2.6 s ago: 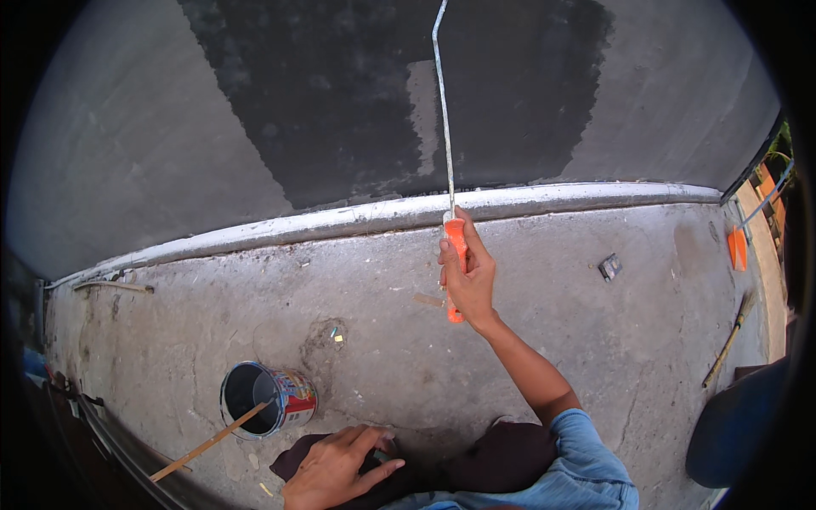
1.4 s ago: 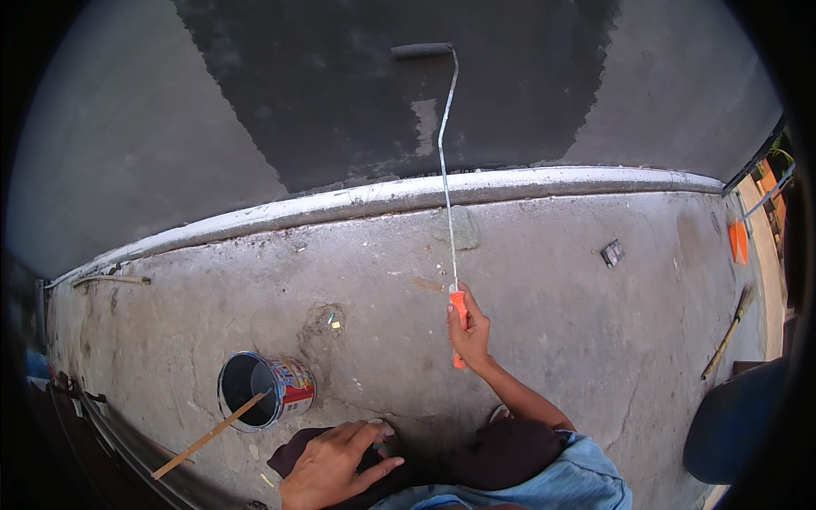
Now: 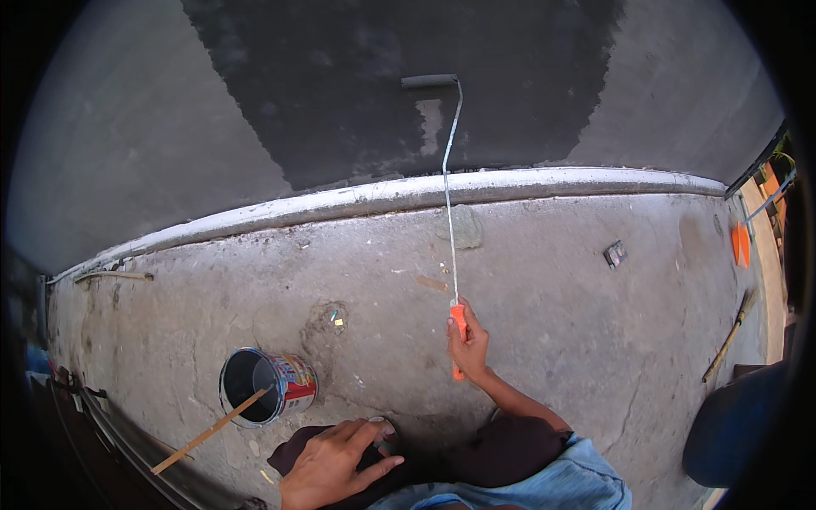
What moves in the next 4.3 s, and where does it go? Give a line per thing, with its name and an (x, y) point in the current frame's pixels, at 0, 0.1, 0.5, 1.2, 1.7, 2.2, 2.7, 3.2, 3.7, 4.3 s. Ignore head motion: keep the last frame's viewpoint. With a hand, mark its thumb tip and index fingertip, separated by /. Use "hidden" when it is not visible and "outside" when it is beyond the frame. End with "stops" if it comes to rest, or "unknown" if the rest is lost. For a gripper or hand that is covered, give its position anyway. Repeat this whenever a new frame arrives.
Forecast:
paint roller with orange handle: (449, 210) (451, 203) (450, 218) (445, 216) (444, 224) (445, 243) (453, 243) (452, 253) stops
right hand: (449, 322)/(458, 299) (452, 309)/(461, 284) (451, 323)/(459, 300) (444, 322)/(453, 302) (442, 329)/(451, 308) (444, 341)/(452, 321) (451, 337)/(458, 318) (454, 342)/(460, 325) stops

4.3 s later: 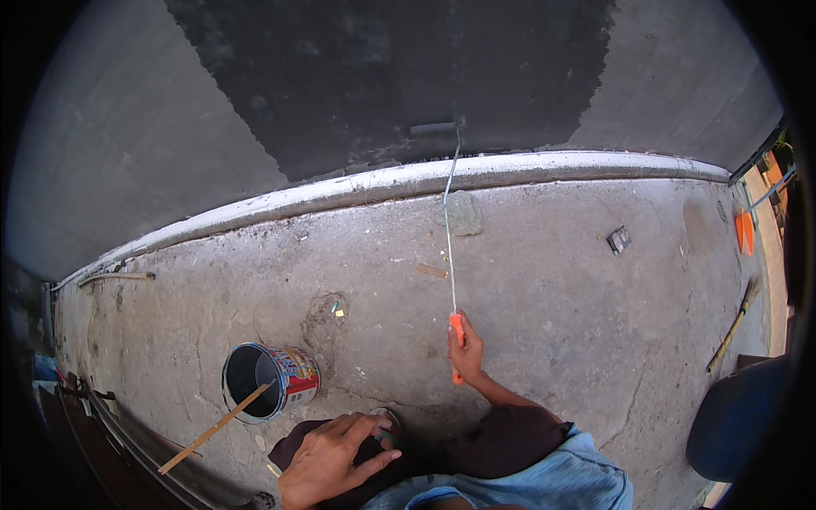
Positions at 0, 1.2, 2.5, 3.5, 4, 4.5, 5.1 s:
paint roller with orange handle: (449, 238) (474, 219) (462, 136) (378, 323) (284, 396) (241, 388) (224, 381)
paint bucket: (270, 381) (270, 381) (270, 381) (270, 381) (270, 381) (269, 379) (242, 386)
wooden stirring stick: (214, 428) (214, 428) (214, 428) (214, 428) (214, 428) (215, 438) (169, 362)
left hand: (397, 457)/(379, 428) (403, 455)/(389, 424) (361, 474)/(357, 485) (179, 471)/(190, 470) (257, 408)/(257, 411) (251, 396)/(252, 390) (223, 376)/(224, 375)
right hand: (449, 331)/(456, 314) (481, 311)/(486, 295) (471, 258)/(480, 230) (546, 429)/(539, 377) (318, 477)/(283, 432) (227, 417)/(214, 390) (249, 392)/(245, 373)

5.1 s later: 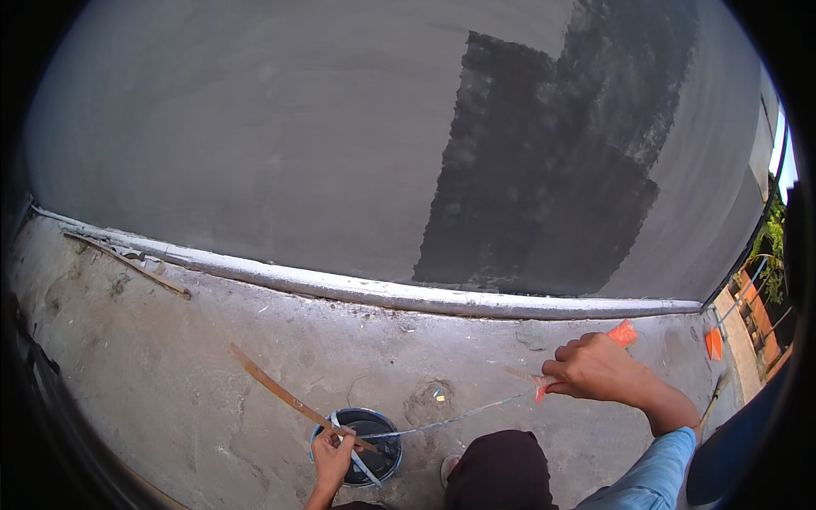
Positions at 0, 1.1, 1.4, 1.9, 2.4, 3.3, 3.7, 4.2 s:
paint roller with orange handle: (474, 411) (278, 328) (245, 330) (240, 322) (249, 329) (240, 326) stops
paint bucket: (358, 448) (199, 354) (180, 349) (176, 351) (174, 358) stops
wooden stirring stick: (296, 403) (130, 314) (125, 319) (112, 318) (111, 338) (116, 354) stops
left hand: (350, 433)/(351, 433) (169, 347)/(169, 348) (158, 352)/(153, 353) (153, 337)/(156, 344) (144, 347)/(147, 355) (156, 384)/(155, 394) (159, 400)/(156, 408) (147, 383)/(161, 390)
right hand: (550, 391)/(557, 374) (339, 323)/(346, 307) (300, 328)/(307, 315) (295, 315)/(294, 301) (310, 323)/(315, 307) (303, 324)/(302, 313) (295, 319)/(297, 309) (305, 324)/(308, 313)

